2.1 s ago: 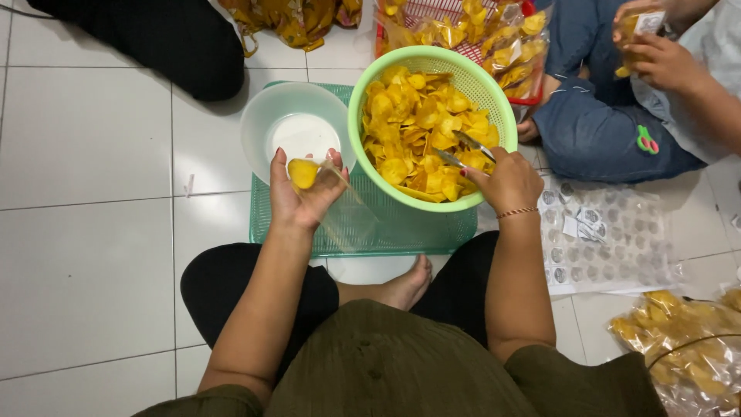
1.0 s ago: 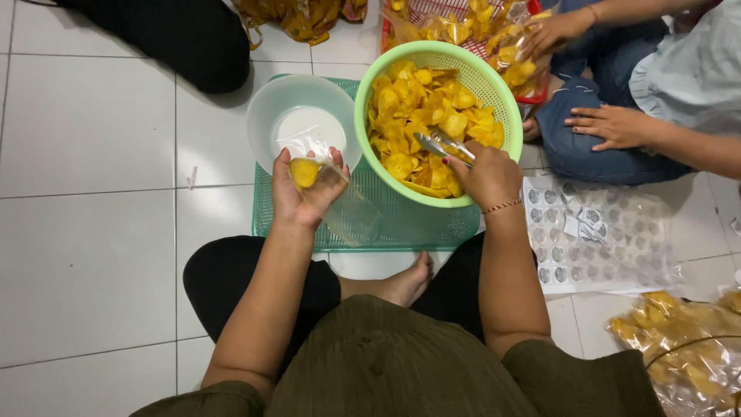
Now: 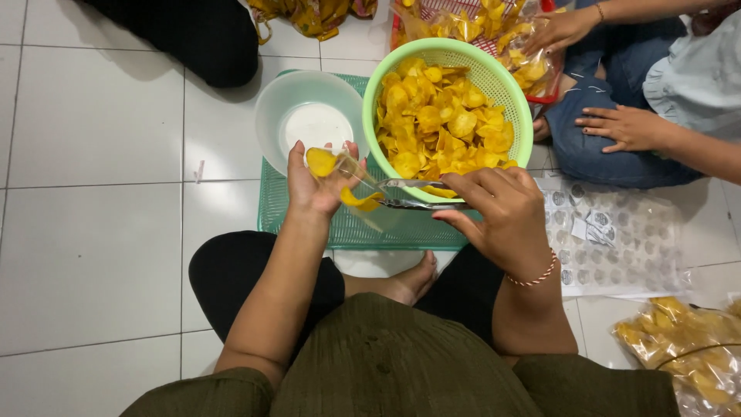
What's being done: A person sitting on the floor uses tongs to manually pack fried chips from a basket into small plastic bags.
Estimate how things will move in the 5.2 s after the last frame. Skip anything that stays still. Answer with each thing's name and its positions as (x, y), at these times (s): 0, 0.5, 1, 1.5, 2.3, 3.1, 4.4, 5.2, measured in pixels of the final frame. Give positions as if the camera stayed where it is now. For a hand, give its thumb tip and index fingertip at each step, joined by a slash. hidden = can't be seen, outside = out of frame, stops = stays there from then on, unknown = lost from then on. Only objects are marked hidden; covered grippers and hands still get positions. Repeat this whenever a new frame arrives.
metal tongs: (426, 195) (426, 199) (463, 140) (488, 138) (480, 144) (453, 193) (420, 199) (441, 187)
small clear plastic bag of chips: (342, 180) (343, 176) (339, 176) (336, 177) (333, 175) (346, 163) (349, 167) (322, 152)
left hand: (298, 140)/(327, 143) (297, 141)/(327, 144) (288, 140)/(320, 143) (288, 140)/(319, 143) (288, 140)/(316, 142) (292, 132)/(320, 130) (302, 138)/(320, 119) (290, 132)/(315, 123)
right hand: (436, 214)/(443, 178) (437, 215)/(442, 181) (454, 158)/(481, 139) (486, 152)/(500, 144) (484, 161)/(497, 146) (459, 217)/(469, 184) (428, 218)/(437, 196) (430, 234)/(446, 219)

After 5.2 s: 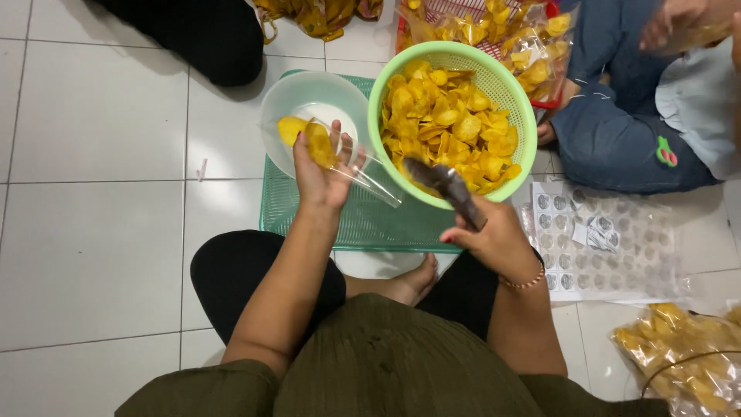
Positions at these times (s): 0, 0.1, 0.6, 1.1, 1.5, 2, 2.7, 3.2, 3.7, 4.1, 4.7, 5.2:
metal tongs: (449, 190) (450, 165) (410, 168) (493, 145) (474, 122) (492, 135) (496, 137) (481, 133) (500, 216) (461, 221) (424, 209) (404, 204)
small clear plastic bag of chips: (330, 153) (335, 156) (348, 160) (351, 169) (348, 171) (347, 170) (342, 171) (344, 170) (352, 160) (371, 164) (368, 166) (357, 155)
left hand: (299, 132)/(324, 124) (307, 132)/(334, 128) (315, 132)/(346, 132) (321, 137)/(340, 138) (322, 139)/(340, 141) (323, 141)/(342, 141) (320, 144)/(339, 142) (319, 143)/(340, 142) (317, 135)/(341, 130) (337, 140)/(365, 130) (344, 149)/(364, 133) (346, 147)/(354, 131)
right hand: (438, 236)/(453, 222) (427, 218)/(446, 197) (405, 191)/(409, 167) (481, 160)/(515, 145) (464, 135)/(488, 121) (486, 153)/(501, 136) (493, 154)/(505, 128) (487, 145)/(493, 127) (507, 230)/(505, 213) (474, 236)/(475, 222) (444, 233)/(456, 190) (418, 223)/(429, 186)

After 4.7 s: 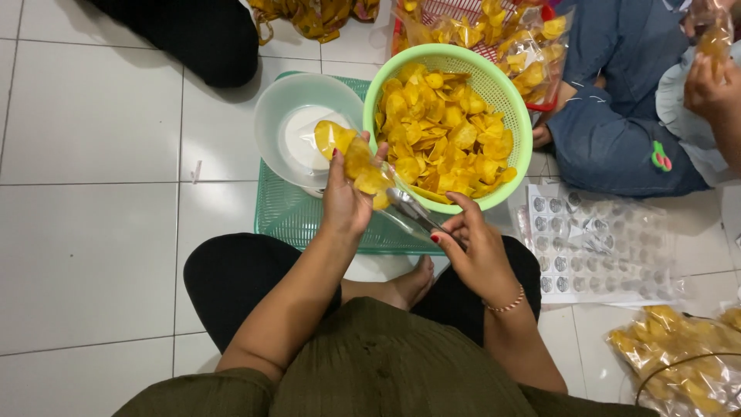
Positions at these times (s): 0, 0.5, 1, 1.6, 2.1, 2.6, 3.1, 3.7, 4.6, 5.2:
metal tongs: (417, 212) (397, 207) (398, 204) (444, 194) (424, 181) (448, 192) (444, 188) (442, 189) (435, 193) (431, 193)
small clear plastic bag of chips: (361, 168) (350, 157) (348, 157) (338, 161) (342, 162) (349, 174) (350, 170) (341, 173) stops
left hand: (336, 151)/(357, 134) (338, 150)/(347, 133) (346, 152)/(348, 136) (314, 136)/(329, 130) (313, 138)/(332, 134) (317, 144)/(341, 145) (320, 143)/(343, 145) (317, 144)/(341, 146) (321, 150)/(342, 148) (318, 151)/(339, 148)
right hand: (437, 237)/(449, 193) (411, 226)/(422, 189) (406, 222)/(415, 189) (423, 216)/(435, 186) (406, 198)/(418, 159) (420, 202)/(429, 163) (418, 204)/(426, 169) (420, 204)/(424, 173) (415, 209)/(417, 180) (412, 211)/(414, 183)

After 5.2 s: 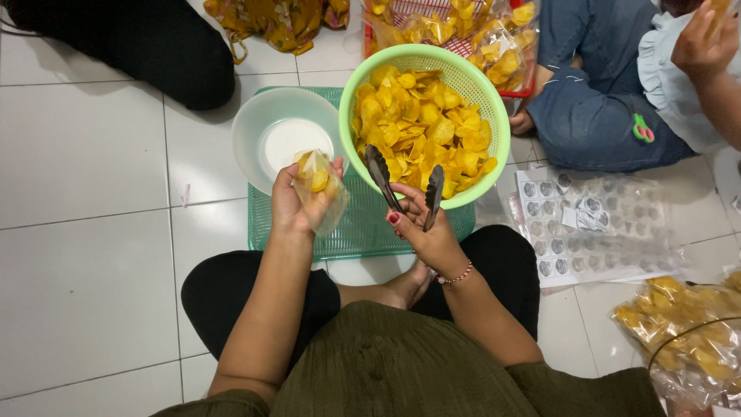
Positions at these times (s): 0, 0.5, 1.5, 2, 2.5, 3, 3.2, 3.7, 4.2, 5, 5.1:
metal tongs: (409, 196) (408, 197) (411, 196) (449, 154) (451, 150) (428, 142) (435, 139) (427, 138) (458, 138) (475, 137) (474, 132)
right hand: (392, 216)/(392, 187) (392, 218)/(391, 187) (398, 215)/(397, 184) (458, 182)/(447, 183) (439, 169)/(470, 148) (421, 165)/(450, 130) (430, 164)/(456, 127) (427, 153)/(445, 128) (455, 153)/(464, 137) (471, 152)/(487, 133) (471, 148)/(488, 126)

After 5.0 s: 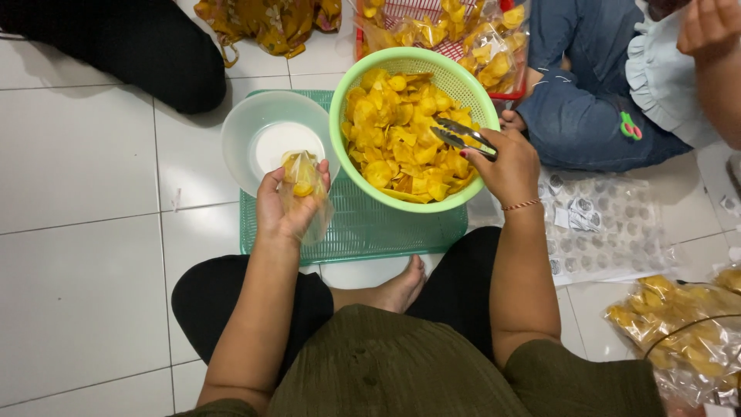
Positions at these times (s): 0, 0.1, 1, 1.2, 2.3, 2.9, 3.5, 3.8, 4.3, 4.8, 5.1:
metal tongs: (468, 138) (467, 134) (455, 148) (456, 149) (460, 118) (470, 119) (485, 141) (488, 147) (490, 149) stops
right hand: (464, 153)/(479, 134) (463, 149)/(480, 128) (451, 162)/(466, 147) (451, 161)/(465, 147) (458, 132)/(463, 107) (472, 129)/(473, 109) (478, 152)/(483, 136) (485, 160)/(491, 144) (489, 161)/(495, 146) (491, 166)/(504, 151) (487, 159)/(502, 146)

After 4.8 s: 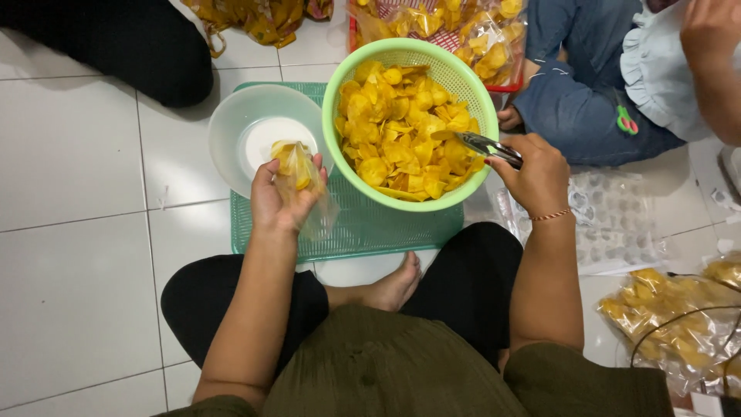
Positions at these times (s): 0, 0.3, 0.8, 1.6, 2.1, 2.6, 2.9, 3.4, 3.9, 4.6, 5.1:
metal tongs: (491, 148) (493, 143) (475, 145) (384, 219) (375, 226) (363, 224) (361, 224) (381, 222) (368, 168) (359, 188) hidden
small clear plastic bag of chips: (301, 178) (302, 177) (297, 173) (295, 161) (313, 161) (304, 160) (303, 158) (286, 161) (300, 156) (291, 164) (312, 153)
left hand: (276, 161)/(297, 153) (276, 161)/(297, 153) (273, 156)/(292, 149) (283, 159)/(267, 146) (311, 171)/(287, 149) (309, 166)/(291, 149) (310, 165)/(295, 149) (274, 152)/(270, 142) (281, 149)/(292, 142) (210, 202)/(195, 180) (204, 226)/(193, 209)
right hand: (489, 162)/(502, 147) (486, 155)/(500, 142) (470, 157)/(483, 145) (384, 242)/(397, 227) (378, 229)/(378, 233) (363, 234)/(368, 235) (361, 235)/(365, 236) (383, 245)/(382, 220) (363, 190)/(362, 158) (368, 217)/(364, 185) (347, 154)/(337, 138)

